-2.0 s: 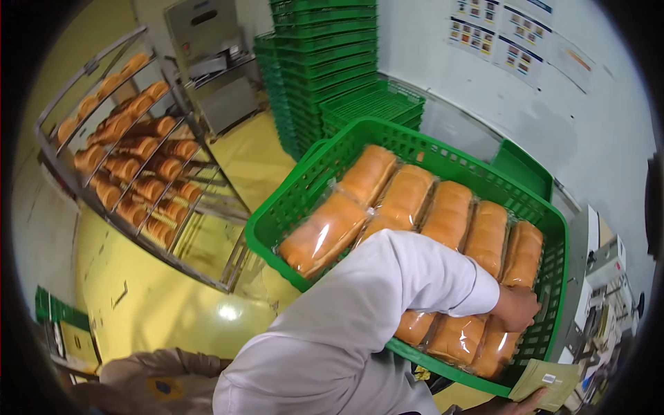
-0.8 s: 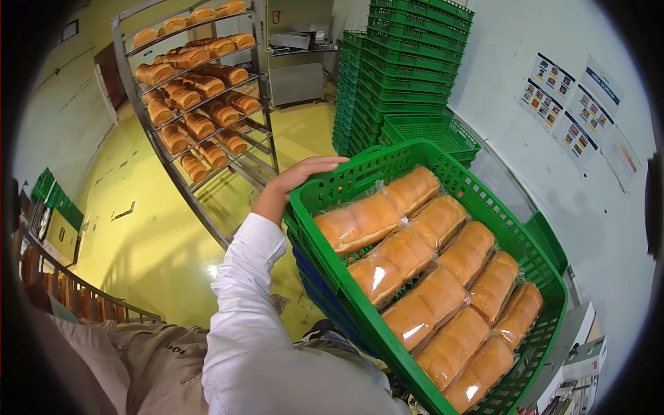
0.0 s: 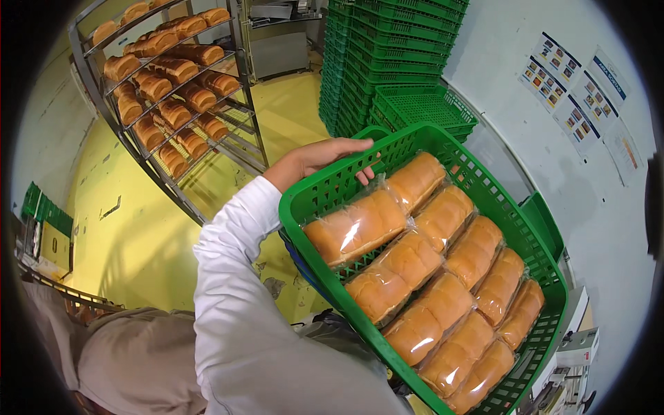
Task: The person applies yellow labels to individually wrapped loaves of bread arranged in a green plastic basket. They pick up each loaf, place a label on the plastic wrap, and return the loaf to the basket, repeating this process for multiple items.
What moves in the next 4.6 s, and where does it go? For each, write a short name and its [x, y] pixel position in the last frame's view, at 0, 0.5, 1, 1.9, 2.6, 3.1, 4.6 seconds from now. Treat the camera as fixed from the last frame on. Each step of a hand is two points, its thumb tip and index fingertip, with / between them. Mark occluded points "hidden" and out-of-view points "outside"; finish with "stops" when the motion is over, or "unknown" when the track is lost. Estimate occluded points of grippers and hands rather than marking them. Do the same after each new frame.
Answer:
green basket of wrapped loaves: [425, 280] [439, 268] [419, 403] outside outside outside outside
left hand: [370, 144]/[376, 161] [389, 168]/[402, 153] [405, 111]/[417, 86] [488, 405]/[494, 405] outside outside outside
right hand: [508, 378]/[533, 378] outside outside outside outside outside outside

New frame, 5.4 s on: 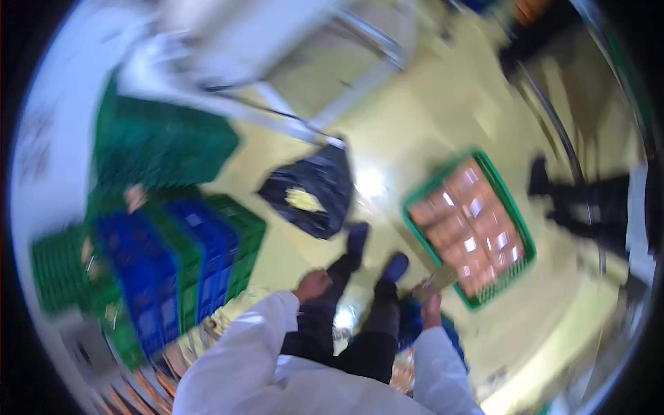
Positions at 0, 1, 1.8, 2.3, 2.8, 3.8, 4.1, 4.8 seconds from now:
stack of yellow labels: [441, 278] [141, 371] [81, 324] [90, 288] [107, 285] [97, 288] [93, 287] [97, 295]
wrapped bread loaf: hidden [96, 308] [96, 308] [93, 309] [94, 307] [89, 315] [85, 319] [76, 322]
wrapped bread loaf: hidden [92, 293] [92, 293] [92, 293] [93, 287] [80, 291] [76, 293] [74, 302]
left hand: [335, 278]/[329, 277] [132, 367]/[134, 361] [80, 325]/[72, 321] [105, 313]/[107, 313] [106, 307]/[107, 306] [86, 298]/[81, 295] [77, 295]/[75, 292] [75, 301]/[75, 302]
right hand: [428, 282]/[423, 280] [88, 335]/[87, 336] [81, 327]/[84, 316] [82, 286]/[86, 281] [100, 284]/[101, 279] [89, 285]/[82, 271] [85, 286]/[81, 270] [87, 290]/[83, 276]

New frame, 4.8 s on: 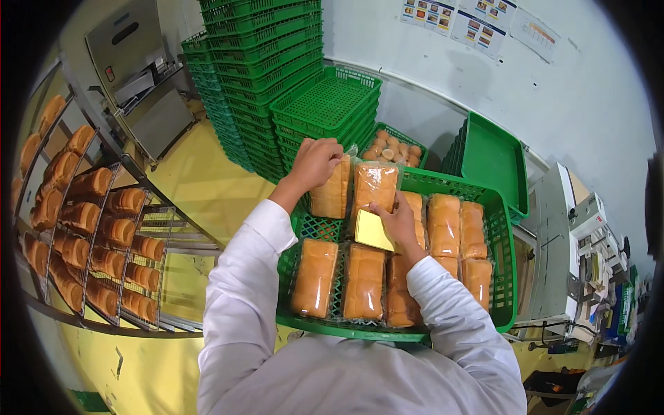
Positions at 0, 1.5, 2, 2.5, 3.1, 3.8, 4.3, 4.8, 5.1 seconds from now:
stack of yellow labels: [373, 230] [477, 250] [461, 277] [486, 201] [469, 195] [484, 254] [509, 233] [503, 222] [518, 230]
wrapped bread loaf: [375, 192] [370, 205] stops
wrapped bread loaf: [412, 216] [405, 215] [403, 233] [407, 210] [403, 207] [413, 209] stops
wrapped bread loaf: [444, 225] [444, 225] [439, 224] [448, 198] [442, 204] [450, 207] stops
wrapped bread loaf: [472, 229] [472, 229] [472, 229] [472, 229] [472, 229] [474, 223] [485, 221] [482, 214] [482, 216]
left hand: [338, 160]/[336, 161] [408, 192]/[409, 188] [403, 278]/[423, 258] [407, 206]/[418, 181] [405, 189]/[411, 171] [450, 199]/[459, 171] [456, 195]/[456, 178] [452, 198]/[452, 183] [440, 192]/[442, 167]
right hand: [374, 205]/[385, 190] [466, 220]/[468, 221] [451, 249]/[454, 246] [468, 185]/[467, 191] [469, 168]/[468, 170] [476, 236]/[487, 210] [495, 215]/[499, 191] [492, 201]/[486, 185] [511, 198]/[511, 187]

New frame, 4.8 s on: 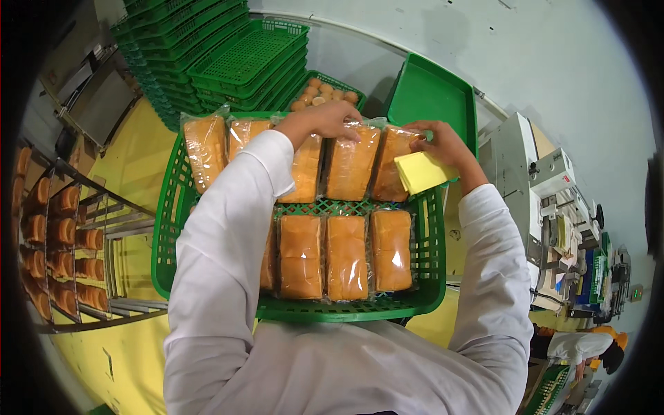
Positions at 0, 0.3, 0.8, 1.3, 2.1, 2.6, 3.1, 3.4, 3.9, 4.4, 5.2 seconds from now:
stack of yellow labels: [422, 172] [437, 182] [249, 219] [260, 246] [275, 252] [274, 259] [279, 265] stops
yellow barcode label: hidden hidden hidden hidden hidden hidden [287, 251] [283, 252] [273, 183] [249, 178] [259, 180]
left hand: [357, 144]/[361, 126] [320, 137]/[324, 107] [245, 200]/[256, 179] [241, 236]/[250, 218] [252, 256]/[254, 236] [261, 231]/[260, 216] [278, 244]/[282, 222] [278, 241]/[275, 229] [267, 203]/[267, 183] [276, 197]/[275, 192] [280, 206]/[278, 203]
right hand: [414, 147]/[406, 127] [434, 141]/[435, 128] [275, 210]/[280, 204] [278, 246]/[284, 242] [307, 250]/[312, 233] [313, 247]/[311, 241] [307, 242]/[310, 239] [308, 248]/[311, 238] [312, 203]/[314, 203] [288, 199]/[289, 197] [294, 205]/[295, 203]

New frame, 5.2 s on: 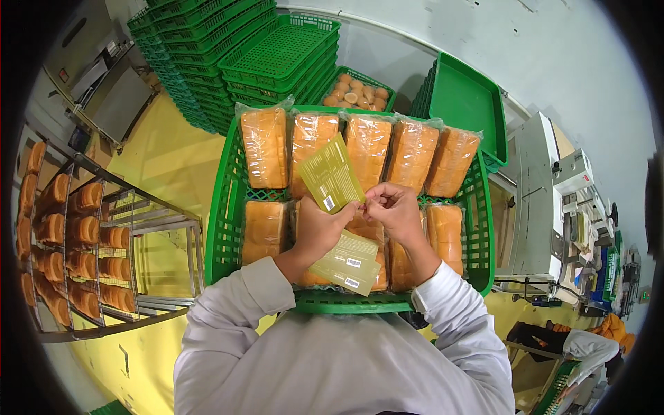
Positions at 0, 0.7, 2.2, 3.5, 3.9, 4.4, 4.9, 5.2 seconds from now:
yellow barcode label: [331, 175] [327, 168] [331, 152] [422, 172] [451, 171] [455, 164] [451, 170] [457, 172]
yellow label backing paper: hidden hidden hidden [374, 231] [370, 230] [370, 237] [398, 289] [398, 289]
left hand: [357, 202]/[354, 198] [353, 200]/[350, 195] [345, 195]/[287, 152] [371, 264]/[388, 246] [362, 271]/[386, 251] [355, 241]/[369, 223] [384, 272]/[397, 246] [342, 269]/[361, 239]
right hand: [365, 200]/[364, 198] [368, 200]/[364, 196] [359, 196]/[359, 192] [435, 176]/[432, 165] [464, 167]/[477, 163] [442, 176]/[443, 178] [464, 147]/[466, 135] [405, 194]/[403, 184]

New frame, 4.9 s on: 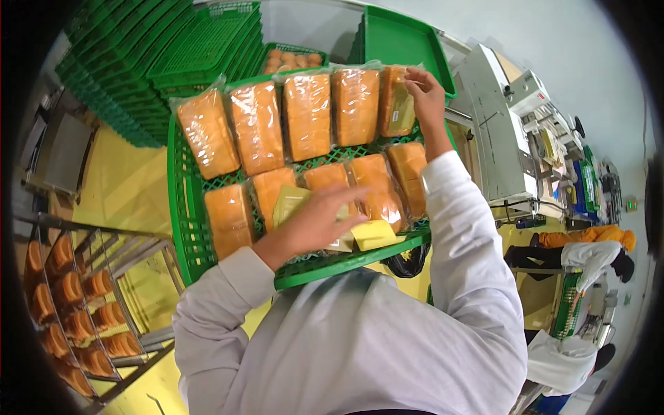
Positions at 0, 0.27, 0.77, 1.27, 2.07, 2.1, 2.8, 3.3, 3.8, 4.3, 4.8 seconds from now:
stack of yellow labels: [311, 218] [325, 227] [318, 216] stops
yellow barcode label: hidden [330, 215] [321, 184] [275, 134] [252, 125] [252, 126] [266, 122] [266, 125] [263, 74] [369, 117] [358, 113]
yellow label backing paper: hidden hidden hidden hidden hidden hidden hidden [345, 125] [411, 189] stops
left hand: [361, 221]/[366, 191] [318, 232]/[328, 196] [316, 186]/[313, 170] [294, 162]/[277, 144] [284, 147]/[273, 138] [286, 148]/[273, 138] [293, 148]/[253, 127] [289, 144]/[286, 139] [262, 134]/[258, 133] [349, 219]/[358, 193] [347, 229]/[360, 200]
right hand: [408, 81]/[407, 70] [359, 139]/[355, 131] [344, 149]/[338, 144] [313, 162]/[312, 164] [300, 156]/[303, 153] [299, 157]/[303, 155] [304, 157]/[304, 157] [311, 150]/[312, 148] [415, 157]/[413, 161] [390, 98]/[387, 93] [368, 93]/[374, 79]

